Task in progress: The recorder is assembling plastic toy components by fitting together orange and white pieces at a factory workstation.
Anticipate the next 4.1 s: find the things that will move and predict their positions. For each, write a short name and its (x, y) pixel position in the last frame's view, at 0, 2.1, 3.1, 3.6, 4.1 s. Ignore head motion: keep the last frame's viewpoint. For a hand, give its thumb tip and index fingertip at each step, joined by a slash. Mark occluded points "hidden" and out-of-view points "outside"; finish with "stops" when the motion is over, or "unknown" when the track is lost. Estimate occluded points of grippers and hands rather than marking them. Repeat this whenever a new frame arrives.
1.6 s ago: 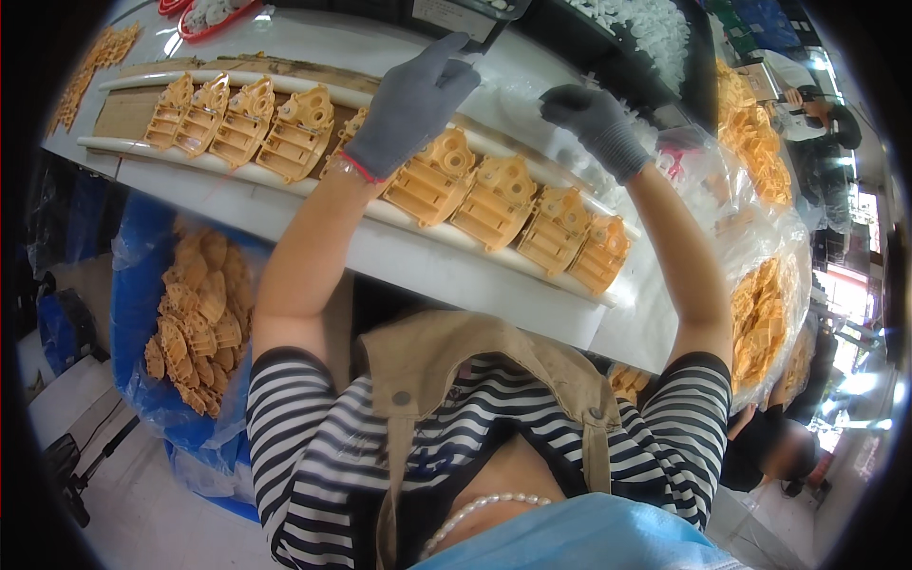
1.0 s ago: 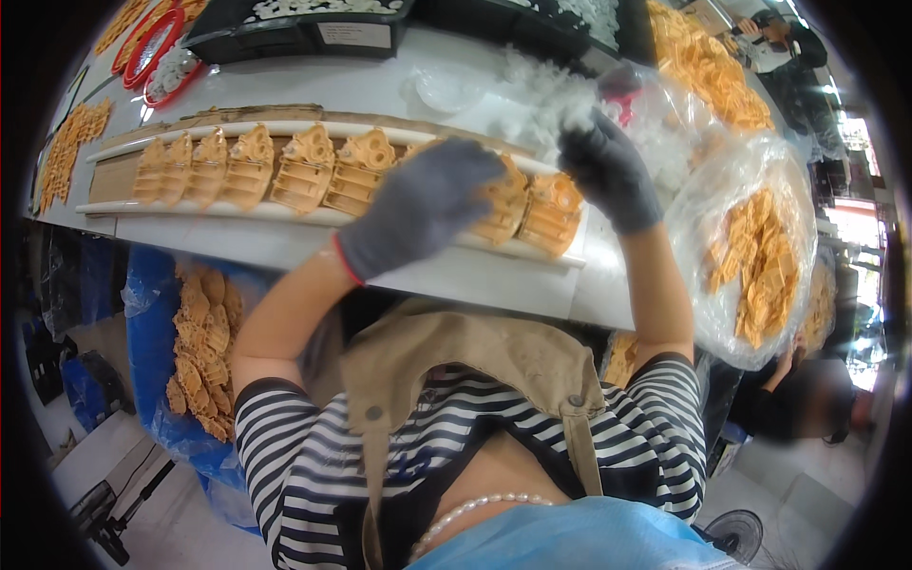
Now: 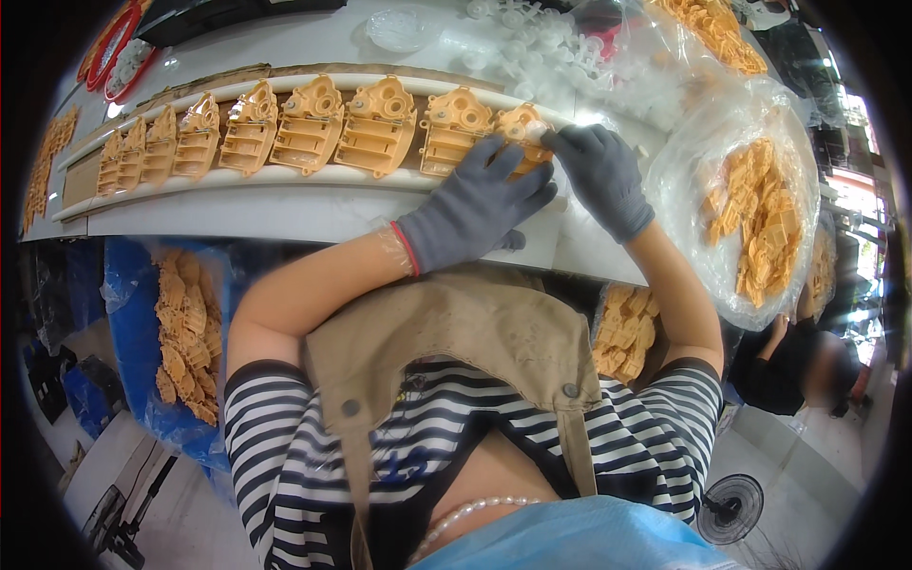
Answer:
white plastic gear: hidden outside (467, 115) stops
left hand: (519, 236)/(547, 189) (518, 239)/(550, 193) (481, 229)/(504, 175) stops
right hand: (563, 151)/(546, 136) (500, 13)/(480, 8) (507, 128)/(490, 118) (546, 61)/(548, 56) (463, 28)/(461, 21)

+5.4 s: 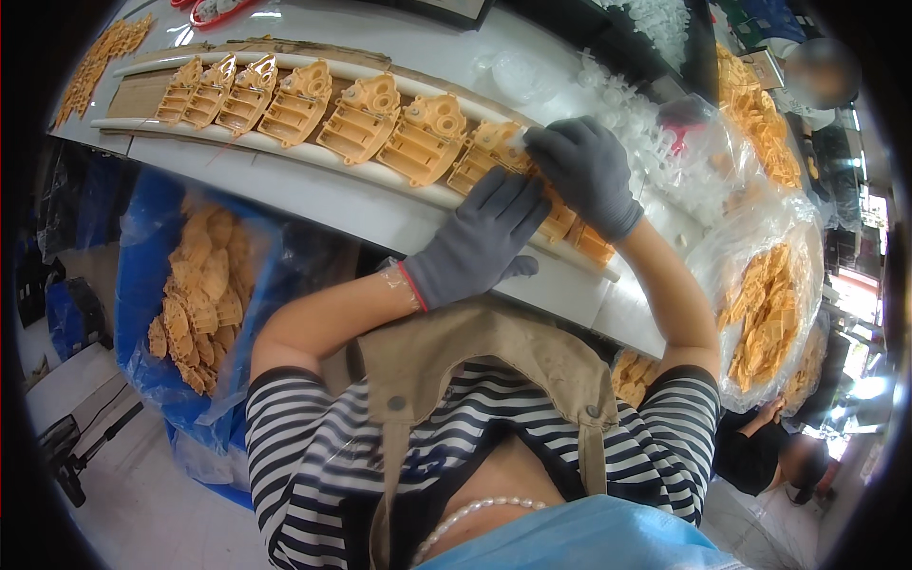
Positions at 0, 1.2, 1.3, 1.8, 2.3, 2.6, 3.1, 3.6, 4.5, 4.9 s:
white plastic gear: hidden hidden hidden (546, 87) (540, 82) (572, 57) (449, 105) (436, 123) (444, 121) (444, 121)
left hand: (533, 263)/(543, 202) (531, 265)/(542, 205) (531, 264)/(542, 207) (530, 264)/(543, 212) (529, 264)/(543, 212) (524, 263)/(539, 212) (479, 227)/(453, 157) (487, 232)/(457, 156) (478, 230)/(456, 162) (475, 231)/(456, 165)
right hand: (540, 151)/(533, 134) (613, 126)/(609, 115) (612, 125)/(607, 116) (563, 84)/(555, 78) (545, 86)/(541, 78) (575, 73)/(550, 71) (478, 111)/(471, 97) (478, 133)/(468, 121) (592, 93)/(586, 77) (574, 85)/(568, 78)

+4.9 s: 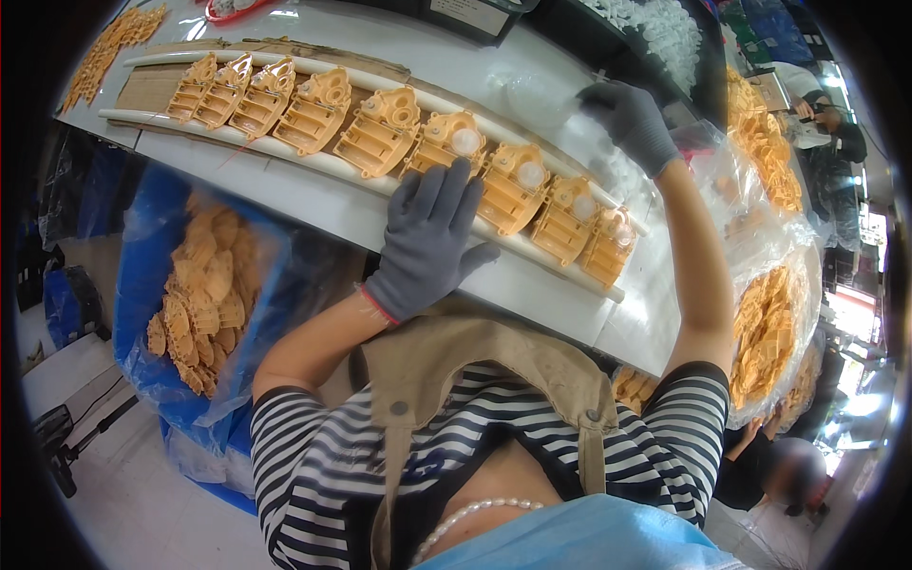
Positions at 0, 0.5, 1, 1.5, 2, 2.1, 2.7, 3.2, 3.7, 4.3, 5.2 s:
white plastic gear: (581, 105) (542, 106) (587, 73) (417, 100) (402, 111) stops
white plastic gear: hidden hidden hidden hidden hidden hidden hidden hidden (549, 108) (560, 81) (332, 80)
left hand: (488, 248)/(473, 183) (488, 247)/(475, 183) (486, 245)/(474, 181) (449, 206)/(407, 139) (454, 209)/(408, 142) (454, 209)/(407, 140) (450, 209)/(410, 143) (448, 207)/(408, 145) (446, 208)/(411, 143) (443, 207)/(406, 144) (392, 168)/(334, 116)
right hand: (591, 107)/(585, 100) (557, 102)/(548, 98) (582, 89)/(569, 77) (445, 97)/(440, 85) (442, 114)/(417, 101) (441, 118)/(426, 108) (599, 90)/(595, 77) (618, 100)/(612, 89) (571, 107)/(560, 109) (562, 99)/(553, 89) (365, 79)/(353, 72)

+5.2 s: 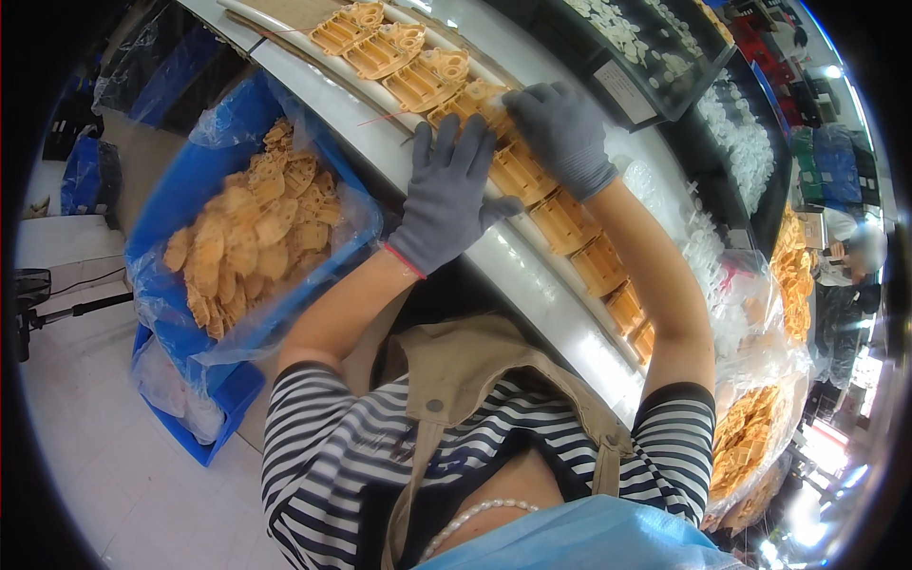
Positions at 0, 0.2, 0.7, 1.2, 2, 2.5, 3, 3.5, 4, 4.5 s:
white plastic gear: hidden hidden hidden hidden (641, 185) (684, 166) (474, 65) (448, 65) (446, 72) (457, 66)
left hand: (521, 202)/(486, 132) (520, 204)/(485, 134) (514, 203)/(480, 132) (511, 200)/(483, 133) (508, 201)/(482, 134) (502, 199)/(473, 133) (479, 152)/(437, 91) (486, 156)/(438, 95) (484, 155)/(438, 94) (466, 146)/(441, 89)
right hand: (521, 111)/(514, 99) (520, 118)/(513, 109) (579, 134)/(570, 121) (692, 192)/(693, 181) (648, 184)/(641, 180) (678, 182)/(664, 164) (490, 68)/(485, 61) (474, 70)/(462, 59) (472, 80)/(459, 68) (681, 172)/(680, 164)

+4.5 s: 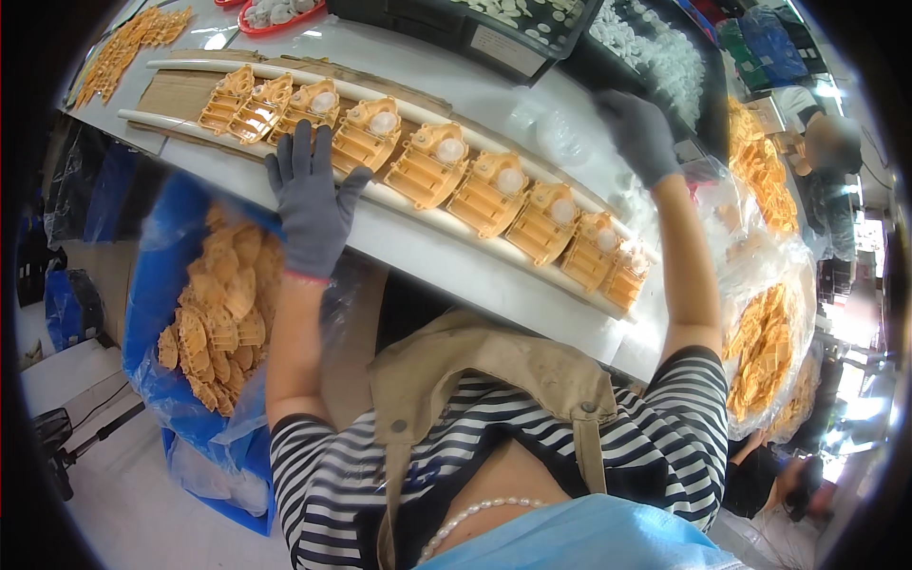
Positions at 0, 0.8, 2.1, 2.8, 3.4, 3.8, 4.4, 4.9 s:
white plastic gear: hidden (570, 143) (275, 81) (268, 98) (276, 95) stops
left hand: (366, 170)/(323, 128) (277, 126)/(257, 101) (315, 133)/(269, 115) (315, 133)/(267, 116) (304, 133)/(270, 108) (299, 137)/(262, 112) (295, 135)/(260, 112) (289, 136)/(260, 113)
right hand: (594, 106)/(591, 99) (577, 141)/(577, 141) (294, 74)/(295, 72) (297, 93)/(292, 91) (613, 124)/(610, 114) (633, 182)/(634, 169) (651, 201)/(655, 194) (659, 236)/(655, 217)

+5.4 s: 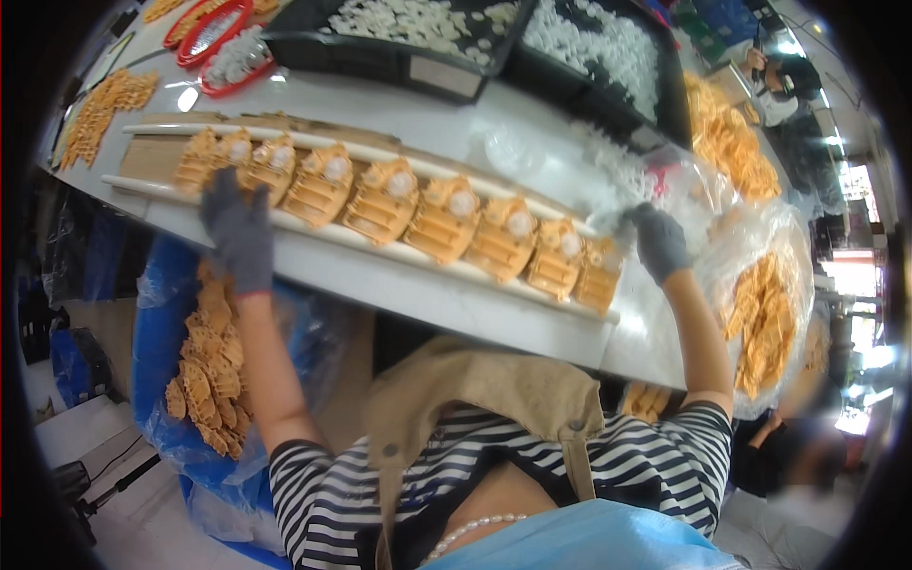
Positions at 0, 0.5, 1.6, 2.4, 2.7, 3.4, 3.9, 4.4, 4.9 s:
white plastic gear: hidden hidden (517, 150) (463, 80) (259, 100) (243, 118) (235, 119) (228, 119) (220, 119)
left hand: (260, 185)/(228, 168) (262, 185)/(230, 167) (263, 185)/(230, 168) (240, 185)/(215, 171) (206, 171)/(183, 165) (214, 169)/(191, 161) (165, 213)/(148, 206) (245, 323)/(231, 324) (245, 332)/(227, 326)
right hand: (638, 222)/(631, 216) (641, 215)/(632, 210) (523, 151)/(520, 150) (436, 94)/(416, 89) (232, 116)/(231, 111) (220, 133)/(221, 130) (207, 147)/(196, 147) (333, 261)/(318, 255) (626, 173)/(622, 163)

